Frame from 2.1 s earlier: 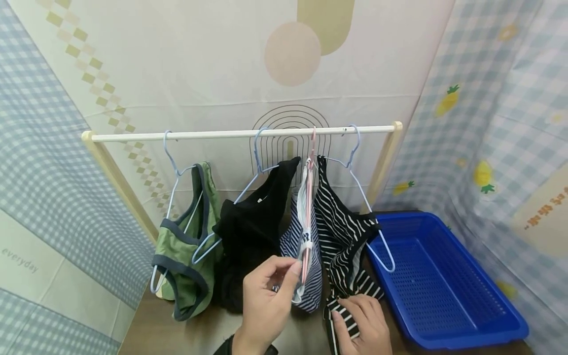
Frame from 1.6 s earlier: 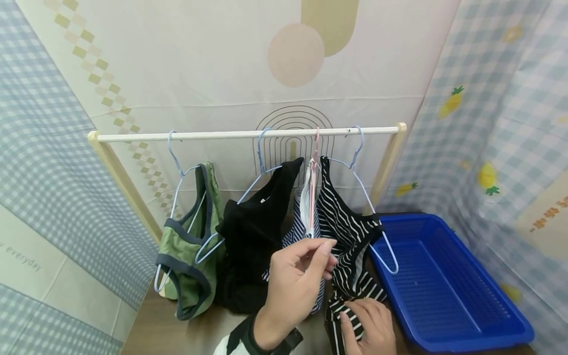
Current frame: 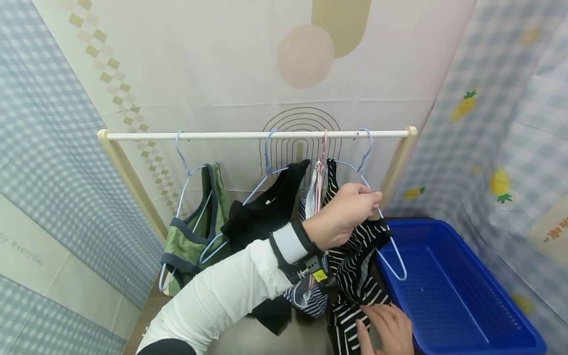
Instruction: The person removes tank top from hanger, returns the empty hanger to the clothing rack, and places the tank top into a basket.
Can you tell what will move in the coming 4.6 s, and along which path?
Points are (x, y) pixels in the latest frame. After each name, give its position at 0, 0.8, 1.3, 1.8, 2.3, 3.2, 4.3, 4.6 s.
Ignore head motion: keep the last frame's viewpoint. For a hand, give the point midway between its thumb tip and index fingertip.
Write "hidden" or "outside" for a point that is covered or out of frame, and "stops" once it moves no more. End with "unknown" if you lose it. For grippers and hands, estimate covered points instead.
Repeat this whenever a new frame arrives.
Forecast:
black and white striped tank top: (356, 253) (356, 253) (357, 255) (356, 255) (355, 251) (359, 274) (371, 309) (366, 308)
light blue wire hanger: (367, 203) (369, 203) (366, 204) (363, 203) (364, 198) (367, 214) (362, 263) (358, 262)
left hand: (380, 194) (381, 196) (377, 197) (373, 195) (372, 189) (377, 209) (373, 267) (365, 262)
right hand: (362, 314) (364, 319) (363, 316) (363, 313) (366, 308) (405, 283) stops

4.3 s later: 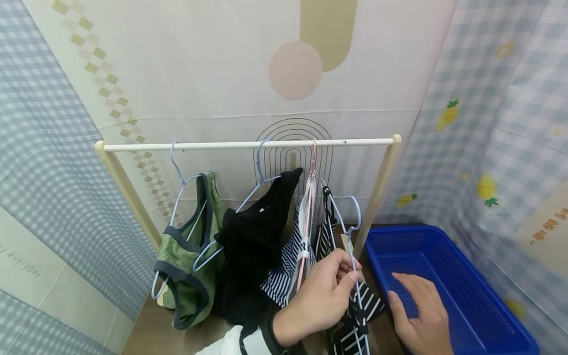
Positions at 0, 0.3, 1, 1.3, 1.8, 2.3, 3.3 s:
black and white striped tank top: (355, 308) (353, 308) (350, 308) (351, 308) (352, 310) (346, 318) (346, 317)
right hand: (395, 283) (392, 285) (386, 286) (385, 285) (379, 287) (363, 303) (363, 313)

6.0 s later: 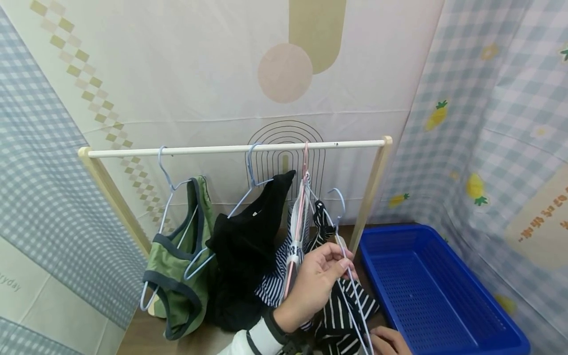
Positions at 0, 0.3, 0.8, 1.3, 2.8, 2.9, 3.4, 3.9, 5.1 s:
black and white striped tank top: (342, 308) (340, 311) (334, 314) (332, 315) (340, 311) (340, 311) (339, 310) (339, 311) (334, 288)
light blue wire hanger: (344, 270) (344, 272) (341, 271) (341, 271) (342, 273) (343, 274) (342, 275) (344, 276) (341, 283)
left hand: (353, 259) (353, 265) (351, 271) (351, 271) (354, 273) (355, 275) (355, 278) (357, 280) (355, 288)
right hand: (371, 339) (354, 317) (343, 301) (340, 300) (342, 243) (341, 232) (332, 213) (336, 214) (336, 202)

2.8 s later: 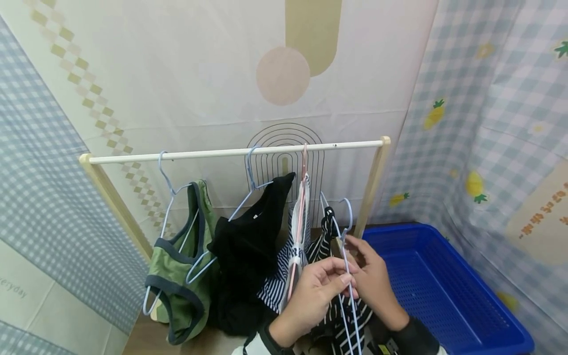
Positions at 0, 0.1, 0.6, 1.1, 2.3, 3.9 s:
black and white striped tank top: (342, 312) (342, 312) (341, 311) (342, 312) (336, 289) hidden
left hand: (356, 274) (356, 275) (357, 278) (358, 280) (357, 288) (357, 287)
right hand: (343, 244) (342, 232) (333, 214) (336, 215) (336, 203) unknown

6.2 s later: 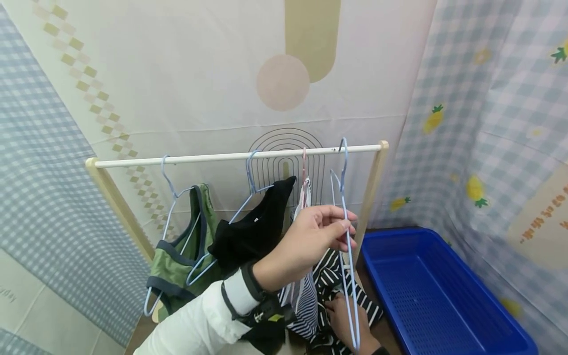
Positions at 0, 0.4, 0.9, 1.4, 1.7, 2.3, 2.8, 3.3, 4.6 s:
light blue wire hanger: (344, 232) (349, 219) (348, 215) (346, 222) (342, 220) stops
left hand: (355, 222) (360, 206) (356, 202) (354, 209) (350, 210) (348, 212) (349, 215) (344, 217) (276, 275)

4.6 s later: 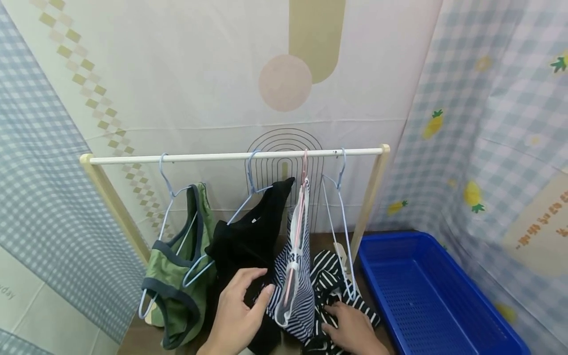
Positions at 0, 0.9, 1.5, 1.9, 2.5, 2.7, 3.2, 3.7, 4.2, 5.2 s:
black and white striped tank top: (335, 294) (334, 295) (334, 296) (334, 298) (381, 290) (391, 279) (420, 244) (444, 222) (438, 229) (410, 268)
left hand: (274, 277) (279, 290) (278, 296) (277, 295) (276, 297) (276, 297) (276, 298) (275, 300) stops
right hand: (325, 317) (330, 320) (334, 318) (346, 311) (406, 277) (424, 262) (477, 220) (501, 194) (497, 198) (431, 238)

